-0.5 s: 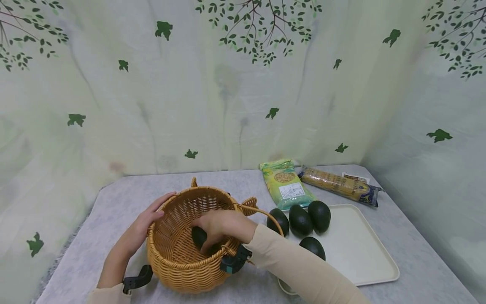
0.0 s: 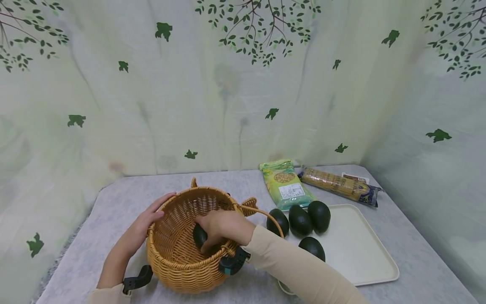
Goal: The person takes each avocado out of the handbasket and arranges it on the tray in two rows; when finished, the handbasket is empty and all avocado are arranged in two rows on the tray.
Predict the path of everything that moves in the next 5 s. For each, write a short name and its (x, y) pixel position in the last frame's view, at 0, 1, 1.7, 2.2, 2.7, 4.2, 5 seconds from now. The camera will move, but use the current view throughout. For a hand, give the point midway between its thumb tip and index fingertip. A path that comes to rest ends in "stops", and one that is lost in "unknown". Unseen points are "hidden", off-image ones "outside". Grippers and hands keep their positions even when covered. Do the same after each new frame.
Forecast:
dark green avocado: (203, 237) (198, 237) (194, 231) (190, 228) (187, 223) (219, 222) (271, 219)
right hand: (191, 236) (186, 239) (181, 232) (178, 226) (175, 221) (209, 222) (265, 218)

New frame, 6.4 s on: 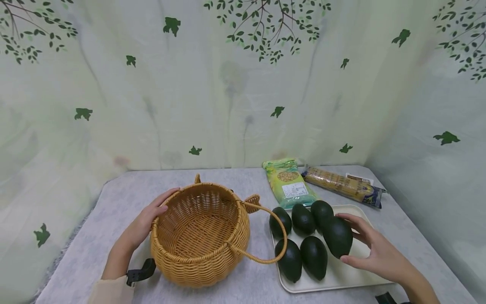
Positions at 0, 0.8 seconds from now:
dark green avocado: (337, 236) (338, 250)
right hand: (329, 232) (330, 248)

